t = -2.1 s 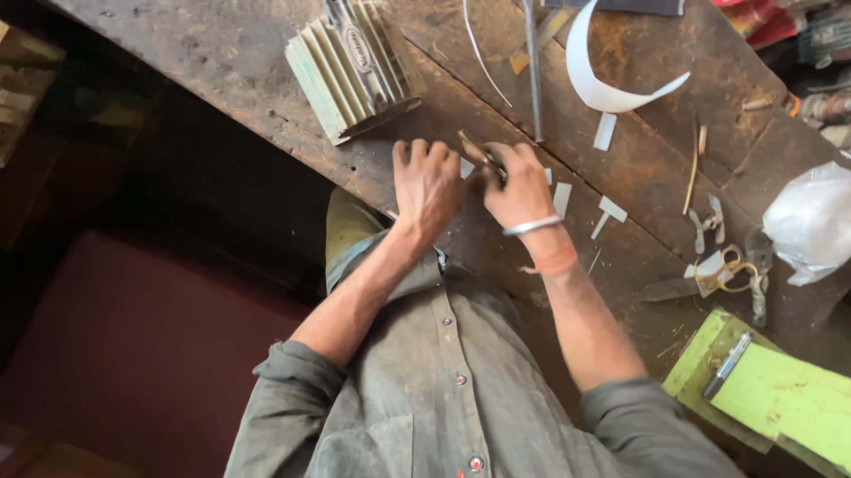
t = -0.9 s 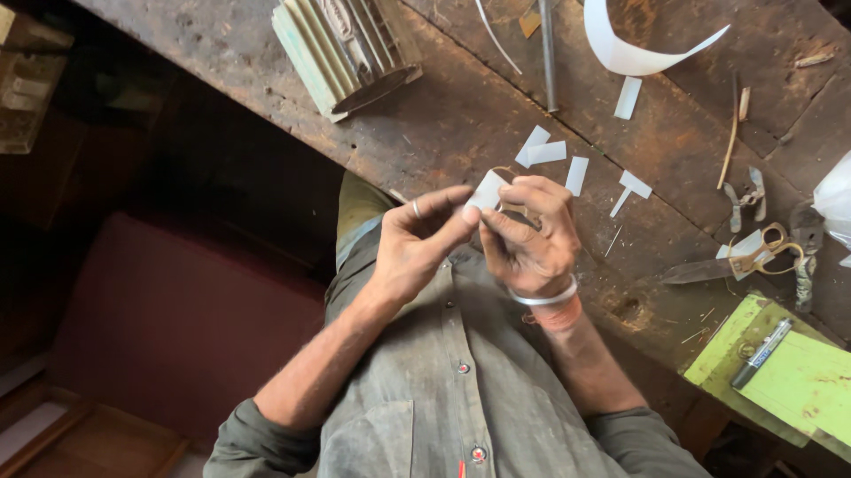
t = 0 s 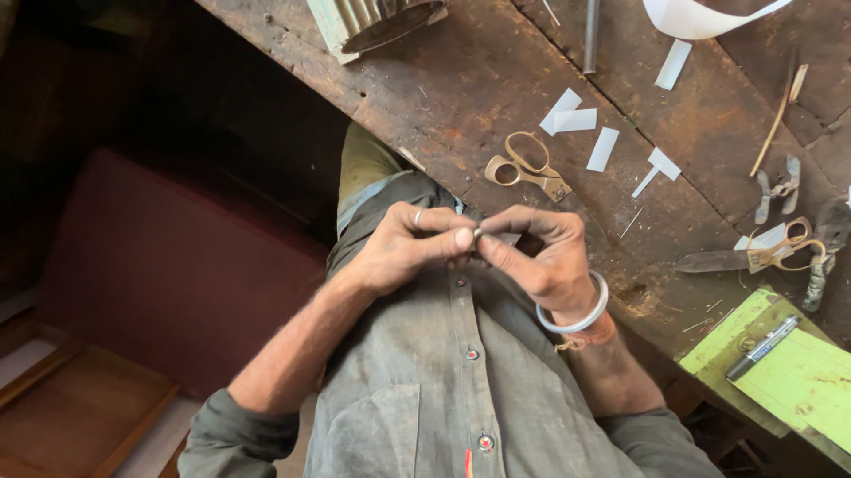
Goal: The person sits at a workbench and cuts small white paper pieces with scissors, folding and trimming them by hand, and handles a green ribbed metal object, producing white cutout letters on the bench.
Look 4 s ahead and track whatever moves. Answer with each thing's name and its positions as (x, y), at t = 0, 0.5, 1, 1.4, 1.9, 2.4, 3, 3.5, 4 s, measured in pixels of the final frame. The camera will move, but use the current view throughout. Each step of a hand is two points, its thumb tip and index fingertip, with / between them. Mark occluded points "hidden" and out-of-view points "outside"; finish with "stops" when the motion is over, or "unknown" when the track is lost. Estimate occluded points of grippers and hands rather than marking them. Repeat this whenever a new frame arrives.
brass-handled scissors: (551, 185) (551, 185) (551, 185) (551, 185) (551, 185) (551, 185) (551, 185) (573, 153) (512, 88)
small white paper piece: (480, 235) (478, 255) (488, 209) (502, 251) (485, 245) (475, 259) (471, 205) (461, 78) (463, 87)
left hand: (467, 237)/(478, 236) (469, 264)/(479, 245) (481, 219)/(477, 198) (489, 274)/(494, 244) (473, 249)/(474, 242) (466, 233)/(471, 252) (455, 217)/(456, 207) (473, 120)/(467, 109) (512, 186)/(476, 96)
right hand: (487, 244)/(484, 234) (480, 265)/(487, 255) (492, 231)/(494, 219) (498, 260)/(505, 239) (497, 246)/(489, 242) (491, 239)/(488, 241) (501, 213)/(507, 195) (556, 156)/(564, 141) (504, 99)/(514, 87)

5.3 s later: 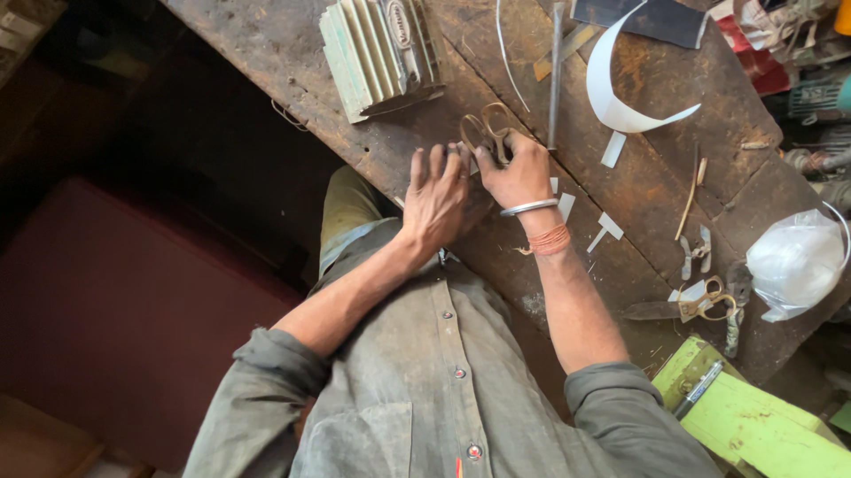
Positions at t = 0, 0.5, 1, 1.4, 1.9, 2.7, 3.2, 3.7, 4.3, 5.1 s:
brass-handled scissors: (496, 143) (470, 156) (498, 195) (499, 229) (524, 227) stops
small white paper piece: (465, 155) (464, 153) (462, 151) (476, 163) (450, 237) (405, 129) hidden hidden hidden hidden
green ribbed metal motor housing: (382, 56) (382, 56) (382, 56) (382, 56) (382, 56) (397, 48) (366, 77) stops
left hand: (489, 197)/(463, 135) (474, 244)/(455, 167) (472, 164)/(460, 134) (480, 165)/(470, 143) (435, 243)/(447, 231) (402, 45)/outside (332, 46)/(320, 53) (304, 38)/(305, 76) (310, 39)/(308, 79) (325, 30)/(309, 66)
right hand: (476, 146)/(489, 142) (461, 160)/(466, 148) (498, 199)/(499, 164) (487, 211)/(506, 177) (448, 251)/(453, 224) (402, 132)/(411, 121) (376, 131)/(381, 125) (374, 137)/(380, 128) (372, 133)/(383, 131) (378, 127)/(385, 116)

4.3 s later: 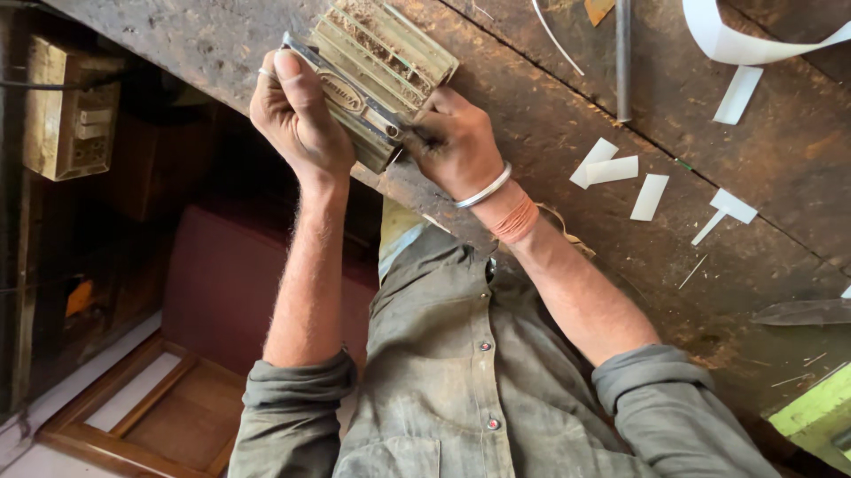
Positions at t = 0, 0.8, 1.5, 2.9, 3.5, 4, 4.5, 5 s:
green ribbed metal motor housing: (370, 80) (370, 77) (371, 75) (405, 92) (462, 108) (469, 104) (480, 101) (557, 84)
left hand: (286, 61)/(311, 93) (294, 49)/(311, 76) (295, 50)/(316, 74) (356, 80)/(385, 124) (452, 158)/(463, 133) (464, 155)/(466, 130) (490, 158)/(468, 129) (456, 162)/(469, 151)
right hand: (395, 131)/(406, 125) (400, 121)/(403, 108) (411, 125)/(416, 108) (424, 188)/(416, 118) (467, 193)/(484, 95) (475, 185)/(499, 85) (488, 177)/(506, 106) (544, 179)/(560, 105)

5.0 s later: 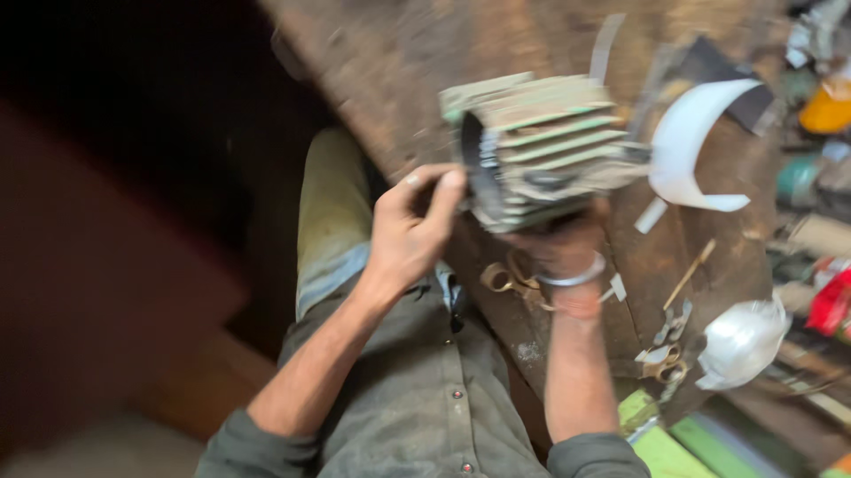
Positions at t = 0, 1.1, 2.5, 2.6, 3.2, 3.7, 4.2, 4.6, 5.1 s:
small white paper piece: hidden hidden (554, 287) (536, 313) (502, 331) (519, 370) (501, 406) (530, 401) (526, 356)
green ribbed metal motor housing: (543, 153) (548, 150) (449, 30) stops
left hand: (461, 182)/(466, 175) (509, 216)/(476, 156) (444, 249)/(449, 218) (458, 269)/(461, 246) (440, 298)/(446, 298) (456, 336)/(462, 330) (427, 379)/(430, 368) (448, 369)/(475, 358) (459, 320)/(476, 317)
right hand: (499, 224)/(542, 170) (504, 212)/(540, 164) (512, 286)/(507, 260) (489, 296)/(481, 270) (453, 315)/(451, 301) (455, 351)/(464, 345) (452, 389)/(467, 382) (452, 362)/(470, 367) (440, 327)/(447, 323)

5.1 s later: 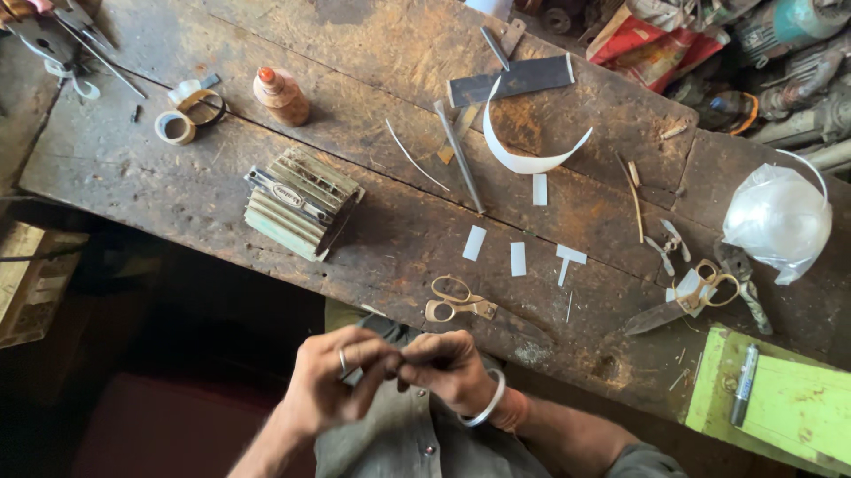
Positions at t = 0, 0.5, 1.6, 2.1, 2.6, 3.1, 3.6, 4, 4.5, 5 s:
brass-handled scissors: (481, 308) (481, 308) (481, 308) (481, 308) (481, 308) (471, 249) (434, 244) (427, 248) (439, 215) (444, 219)
small white paper piece: (402, 358) (424, 345) (433, 367) (436, 346) (407, 235) (399, 242) (402, 236) (405, 236) (411, 238) (421, 242)
left hand: (394, 361)/(395, 352) (416, 360)/(416, 346) (423, 355)/(422, 355) (430, 352)/(428, 350) (411, 255)/(412, 248) (432, 283)/(414, 250) (448, 296)/(418, 248) (445, 298)/(421, 249) (451, 276)/(414, 227) (449, 268)/(409, 228)
right hand: (406, 374)/(404, 368) (420, 354)/(423, 343) (444, 343)/(437, 346) (444, 345)/(442, 344) (476, 321)/(476, 293) (457, 249)/(460, 239) (436, 251)/(439, 241) (444, 265)/(431, 242) (436, 221)/(441, 203) (433, 220)/(440, 208)

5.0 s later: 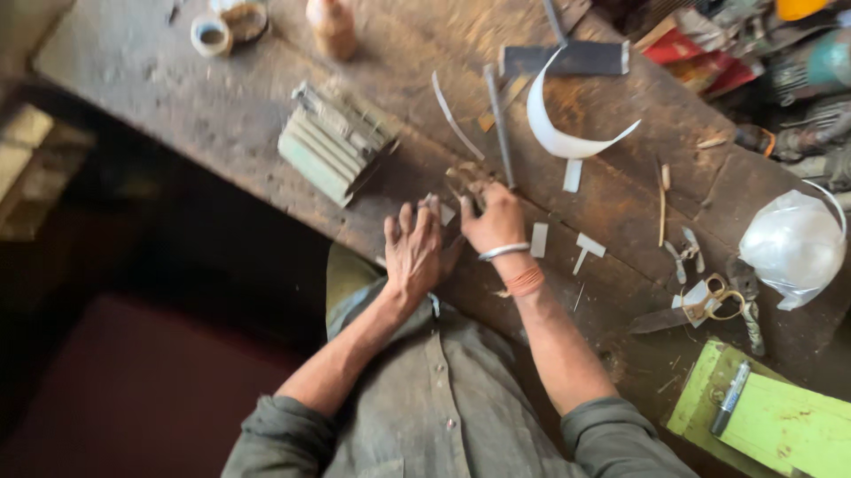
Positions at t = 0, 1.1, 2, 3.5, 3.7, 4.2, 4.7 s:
brass-handled scissors: (473, 190) (461, 192) (486, 268) (501, 283) stops
small white paper piece: (441, 211) (445, 210) (441, 196) (447, 309) (452, 314) (464, 306) (459, 328)
left hand: (464, 242)/(432, 195) (457, 257)/(444, 205) (441, 206)/(435, 205) (438, 319)/(444, 301) (439, 324)/(448, 310) (456, 321)/(450, 305) (445, 336)/(447, 329)
right hand: (460, 190)/(469, 180) (457, 198)/(457, 183) (467, 261)/(476, 245) (447, 324)/(452, 314) (455, 332)/(461, 322) (457, 316)/(466, 299) (450, 339)/(458, 325)

